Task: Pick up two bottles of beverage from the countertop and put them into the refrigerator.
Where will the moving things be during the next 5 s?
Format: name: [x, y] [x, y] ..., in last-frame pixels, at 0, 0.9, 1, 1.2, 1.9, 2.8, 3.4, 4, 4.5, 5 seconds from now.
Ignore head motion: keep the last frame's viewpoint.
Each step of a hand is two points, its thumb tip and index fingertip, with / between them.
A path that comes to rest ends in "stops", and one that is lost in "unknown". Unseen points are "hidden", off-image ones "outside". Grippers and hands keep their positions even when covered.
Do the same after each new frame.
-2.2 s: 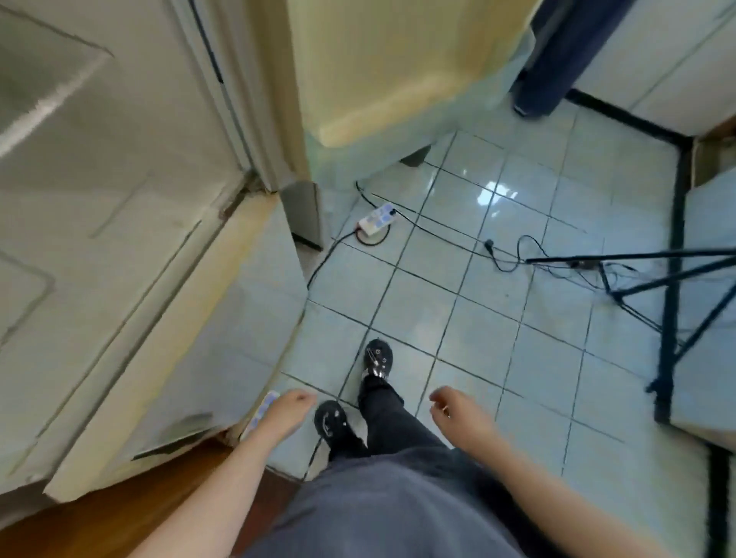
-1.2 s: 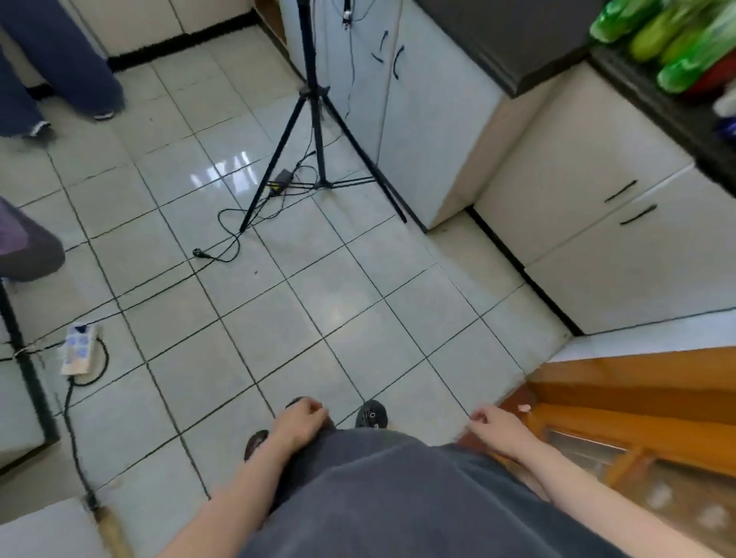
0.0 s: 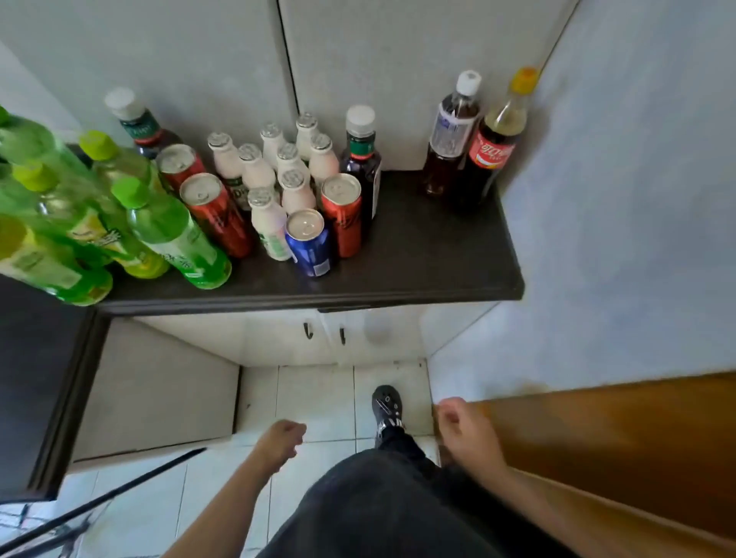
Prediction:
dark square tea bottle with white cap: [361, 173] [361, 173] [361, 173] [372, 170] [385, 75] [155, 502] outside hidden hidden hidden
Coca-Cola bottle with yellow cap: [491, 150] [491, 150] [491, 150] [483, 158] [471, 193] [247, 351] outside hidden hidden hidden
left hand: [305, 427]/[305, 438] [384, 121]/[367, 89] [383, 132]/[369, 96] [377, 137]/[371, 103] [359, 13]/outside [53, 473]/outside unknown
right hand: [441, 419]/[435, 415] [499, 118]/[538, 95] [503, 102]/[547, 81] [508, 92]/[526, 79] [515, 85]/[508, 87] [129, 297]/[122, 314] outside unknown

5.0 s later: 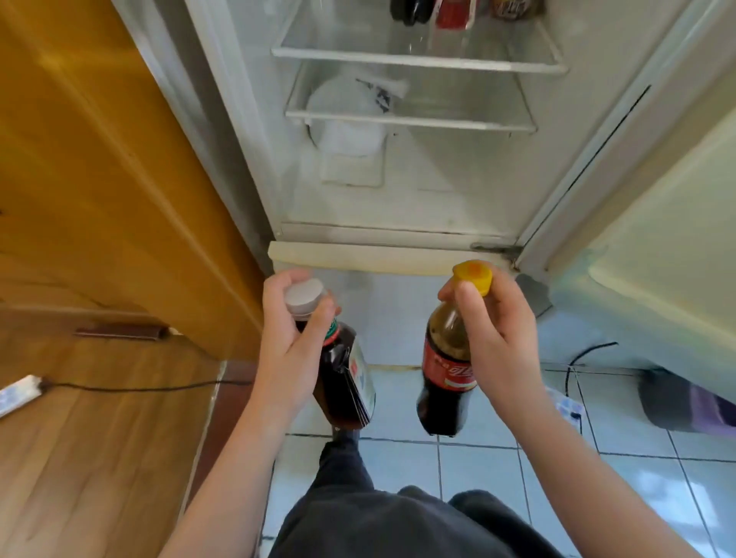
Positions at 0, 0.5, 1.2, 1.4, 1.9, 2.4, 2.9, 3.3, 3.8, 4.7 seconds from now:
dark square tea bottle with white cap: [337, 364] [339, 91] outside outside outside outside outside outside outside hidden
Coca-Cola bottle with yellow cap: [450, 359] [427, 86] outside outside outside outside outside outside outside hidden
left hand: [333, 302]/[317, 274] [352, 12]/outside outside outside outside outside outside outside [433, 81]/[443, 54] [368, 448]/[364, 439]
right hand: [462, 286]/[445, 291] [475, 7]/[455, 32] outside outside outside outside outside outside [507, 149]/[514, 136] outside

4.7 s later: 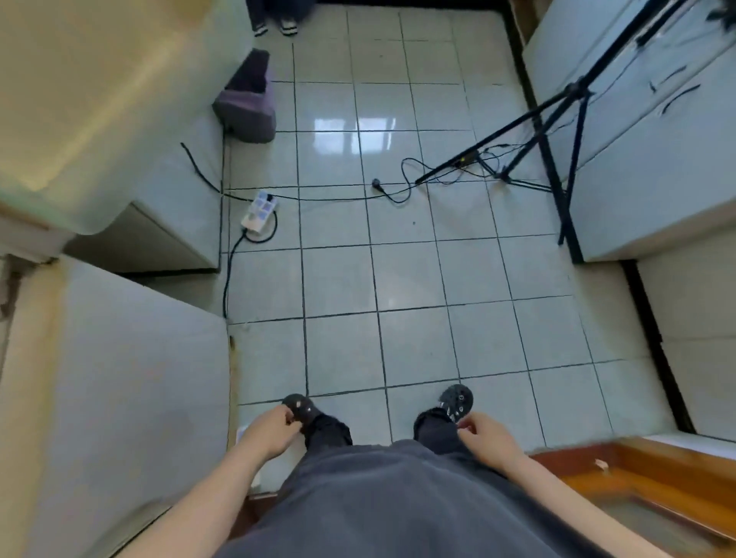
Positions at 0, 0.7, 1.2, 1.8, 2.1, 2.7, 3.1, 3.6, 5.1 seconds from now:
left hand: [298, 418]/[291, 421] [561, 360]/[554, 357] [658, 266]/[651, 269] outside outside outside outside outside outside
right hand: [461, 429]/[456, 424] [684, 456]/[673, 456] outside outside outside outside outside outside outside

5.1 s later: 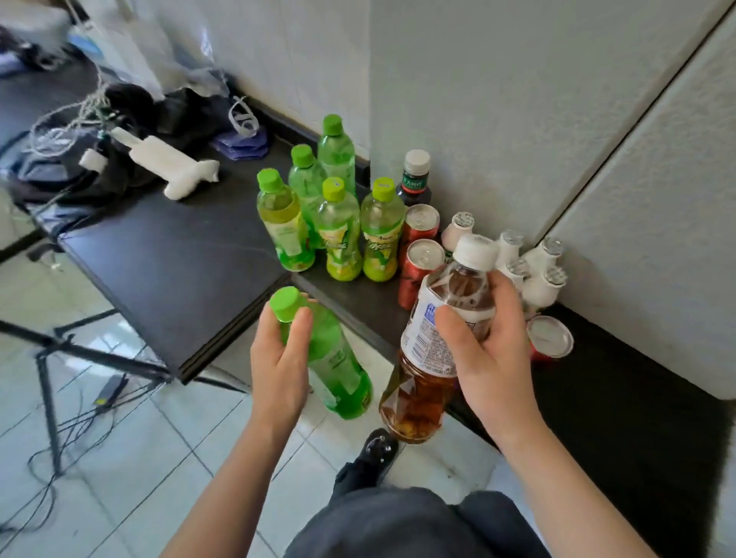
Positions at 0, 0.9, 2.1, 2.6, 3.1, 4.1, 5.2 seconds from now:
amber tea bottle with white cap and white label: [439, 342] outside hidden hidden hidden hidden hidden
green tea bottle with green cap: [325, 354] outside hidden hidden hidden hidden hidden
left hand: [304, 308]/[312, 301] outside unknown
right hand: [434, 311]/[451, 266] outside unknown

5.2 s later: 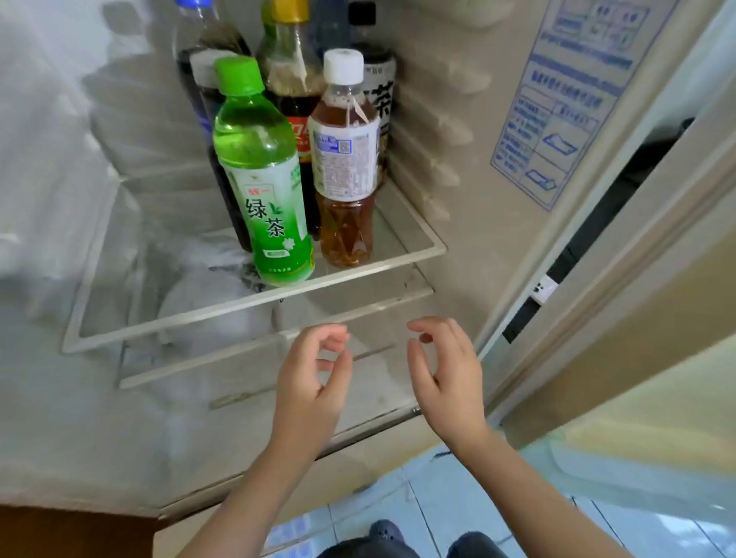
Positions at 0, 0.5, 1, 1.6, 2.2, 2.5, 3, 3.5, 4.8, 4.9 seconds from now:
left hand: [345, 348]/[349, 331] outside outside outside unknown
right hand: [414, 339]/[407, 326] outside outside unknown

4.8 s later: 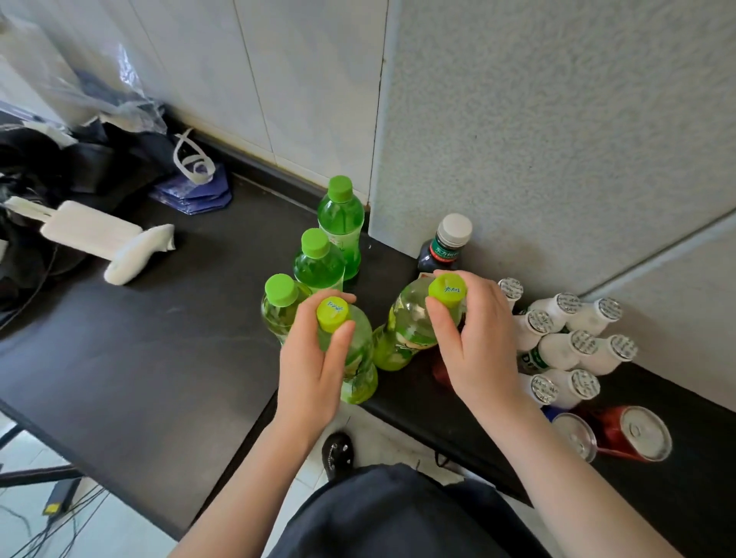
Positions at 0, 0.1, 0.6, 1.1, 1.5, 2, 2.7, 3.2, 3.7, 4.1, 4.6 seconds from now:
iced green tea bottle with lime cap: [350, 351] [343, 367] [307, 550] outside outside hidden hidden hidden hidden hidden hidden
iced green tea bottle with lime cap: [414, 322] [408, 334] [377, 454] outside outside hidden hidden hidden hidden hidden hidden
left hand: [345, 319]/[350, 295] [336, 336]/[339, 309] outside outside unknown
right hand: [432, 293]/[441, 277] [431, 301]/[441, 286] [383, 470]/[375, 430] outside unknown

